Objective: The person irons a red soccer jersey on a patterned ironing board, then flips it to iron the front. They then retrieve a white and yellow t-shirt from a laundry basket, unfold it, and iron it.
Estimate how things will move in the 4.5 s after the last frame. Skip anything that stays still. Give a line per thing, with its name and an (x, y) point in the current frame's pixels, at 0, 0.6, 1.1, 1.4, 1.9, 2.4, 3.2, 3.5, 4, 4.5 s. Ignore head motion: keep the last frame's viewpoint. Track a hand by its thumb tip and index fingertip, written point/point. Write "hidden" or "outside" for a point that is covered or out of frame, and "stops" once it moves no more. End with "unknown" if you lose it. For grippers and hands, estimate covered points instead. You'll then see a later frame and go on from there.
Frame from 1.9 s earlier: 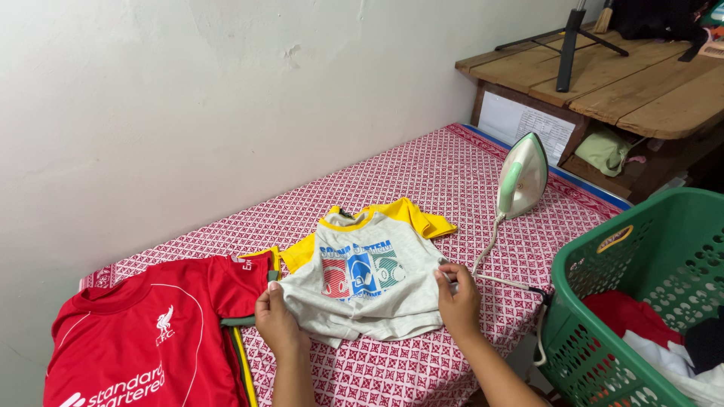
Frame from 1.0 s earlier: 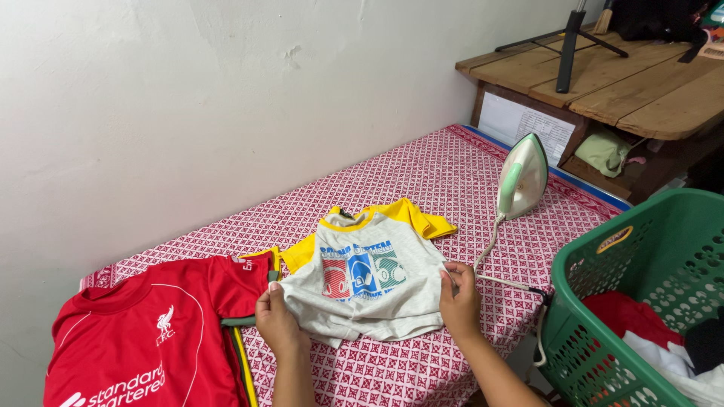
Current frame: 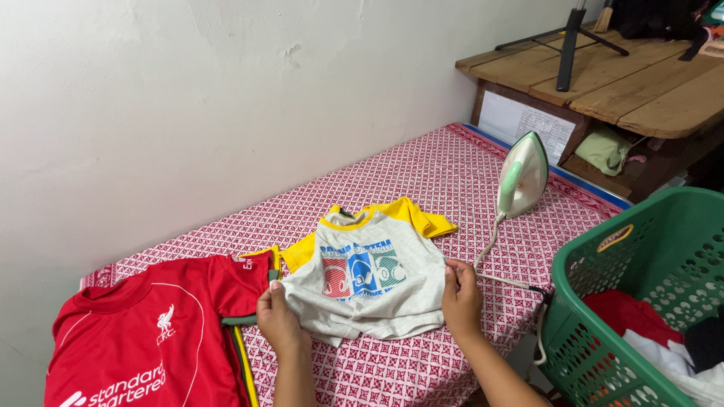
white and yellow t-shirt: (363, 276) (363, 275) (364, 275) (364, 275) (364, 274) (363, 272) (375, 303) (376, 284) (381, 255) (352, 141)
left hand: (273, 285)/(278, 288) (274, 284)/(279, 288) (273, 285)/(279, 287) (273, 285)/(279, 287) (277, 283)/(285, 287) (294, 271)/(289, 253) (302, 333)/(309, 328) (238, 294)/(253, 279) (274, 181)/(281, 184) (240, 161)/(251, 162)
right hand: (447, 269)/(449, 262) (439, 274)/(439, 265) (436, 277)/(434, 269) (446, 270)/(447, 264) (449, 276)/(440, 264) (444, 252)/(446, 225) (461, 305)/(464, 304) (510, 233)/(504, 231) (448, 139)/(438, 139) (462, 122)/(451, 116)

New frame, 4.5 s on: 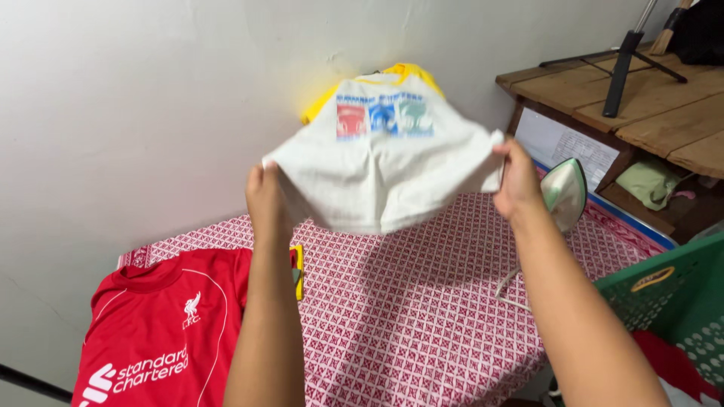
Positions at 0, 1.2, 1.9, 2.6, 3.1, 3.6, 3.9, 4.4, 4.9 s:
white and yellow t-shirt: (382, 153) (391, 284) (394, 286) (394, 278) (393, 268) stops
left hand: (269, 163)/(279, 164) (300, 343)/(281, 339) (401, 282)/(394, 262) (324, 231)/(315, 226) (324, 220)/(315, 223) (311, 213)/(316, 216) (321, 217)/(312, 208) (321, 214)/(316, 200) (347, 226)/(333, 211)
right hand: (500, 144)/(489, 137) (499, 336)/(506, 317) (413, 283)/(413, 262) (457, 231)/(467, 226) (448, 220)/(458, 217) (455, 215)/(462, 212) (467, 212)/(482, 209) (491, 217)/(502, 207) (411, 227)/(415, 208)

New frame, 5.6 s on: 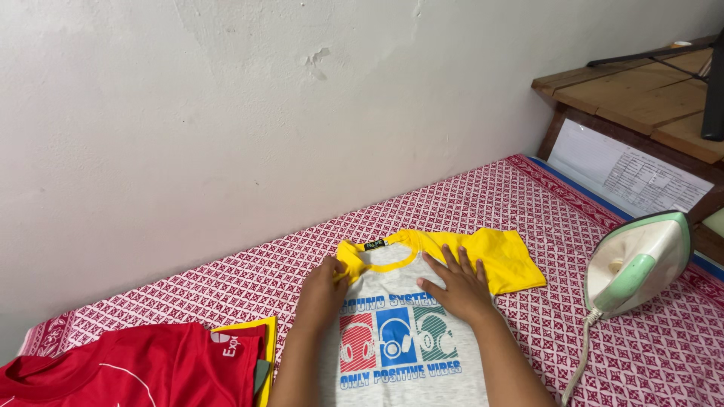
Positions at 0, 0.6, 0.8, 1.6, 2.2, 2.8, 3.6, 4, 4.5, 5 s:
left hand: (346, 280)/(340, 271) (340, 271)/(319, 265) (359, 295)/(326, 268) (315, 262)/(325, 262) (268, 266)/(260, 257) (254, 291)/(228, 301) (224, 298)/(221, 281) (287, 265)/(287, 256) (314, 268)/(297, 254) (315, 260)/(306, 250)
right hand: (419, 284)/(426, 255) (418, 284)/(425, 255) (419, 284)/(425, 255) (419, 284)/(425, 256) (419, 285)/(425, 257) (451, 265)/(459, 246) (535, 270)/(553, 261) (487, 252)/(493, 242) (476, 267)/(492, 247) (476, 264)/(493, 246)

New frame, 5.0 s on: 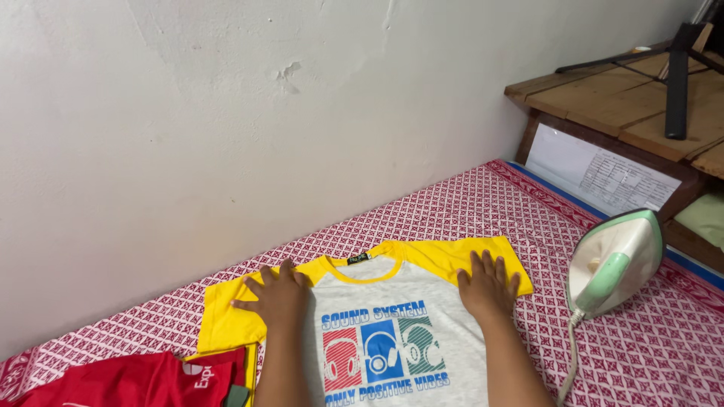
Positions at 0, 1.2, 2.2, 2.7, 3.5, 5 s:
white and yellow t-shirt: (382, 350) (387, 352) (388, 353) (385, 353) (381, 353) (385, 386)
white and green clothes iron: (613, 265) (613, 265) (613, 265) (613, 265) (613, 265) (526, 342)
left hand: (296, 277)/(288, 267) (306, 258)/(304, 259) (300, 270)/(303, 260) (345, 272)/(348, 262) (350, 275)/(353, 263) (342, 311)/(341, 284)
right hand: (460, 271)/(476, 251) (428, 249)/(420, 241) (453, 252)/(449, 234) (452, 250)/(453, 228) (505, 251)/(522, 249) (529, 327)/(536, 296)

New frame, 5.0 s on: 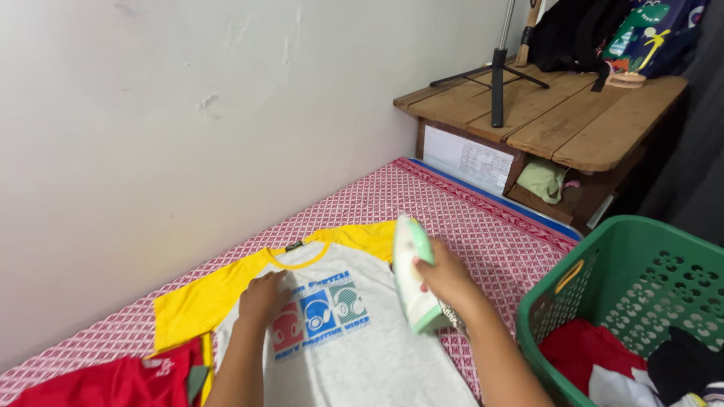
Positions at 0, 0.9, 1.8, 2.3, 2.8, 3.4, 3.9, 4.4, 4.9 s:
white and green clothes iron: (417, 275) (384, 329) (396, 309) stops
left hand: (289, 292)/(285, 272) (294, 364)/(282, 340) (296, 373)/(282, 346) (334, 397)/(313, 366) outside/(319, 393) outside outside/(262, 394) outside/(226, 406) (270, 391)/(250, 352)
right hand: (414, 261)/(420, 243) (394, 321)/(376, 272) (344, 355)/(337, 316) outside/(343, 369) outside/(362, 376) outside/(369, 383) outside/(373, 379) outside/(379, 370) outside

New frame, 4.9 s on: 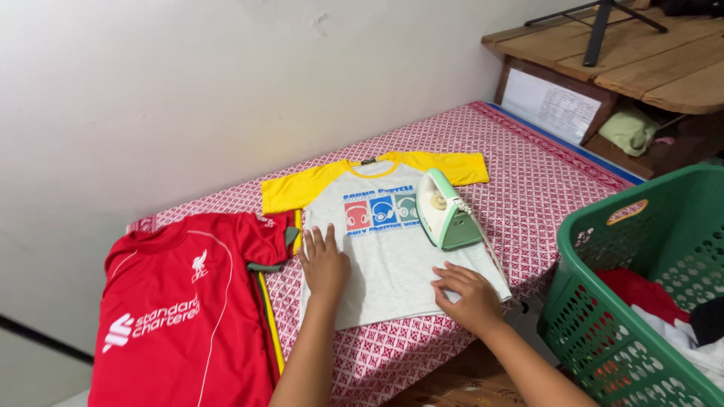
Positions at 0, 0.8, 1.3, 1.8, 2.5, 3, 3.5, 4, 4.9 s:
white and green clothes iron: (447, 211) (435, 215) (437, 219) (447, 238) (441, 224) (445, 239) (434, 209) (439, 214) (446, 229)
left hand: (340, 256)/(329, 226) (347, 255)/(342, 237) (348, 257)/(341, 238) (347, 256)/(341, 239) (355, 251)/(342, 234) (356, 252)/(343, 236) (355, 252)/(342, 236) (356, 252)/(343, 236) (361, 250)/(357, 236)
right hand: (436, 292)/(436, 288) (440, 206)/(440, 174) (445, 214)/(439, 177) (448, 237)/(448, 191) (443, 223)/(439, 178) (447, 233)/(446, 189) (439, 207)/(436, 167) (440, 216)/(439, 172) (461, 277)/(495, 234)

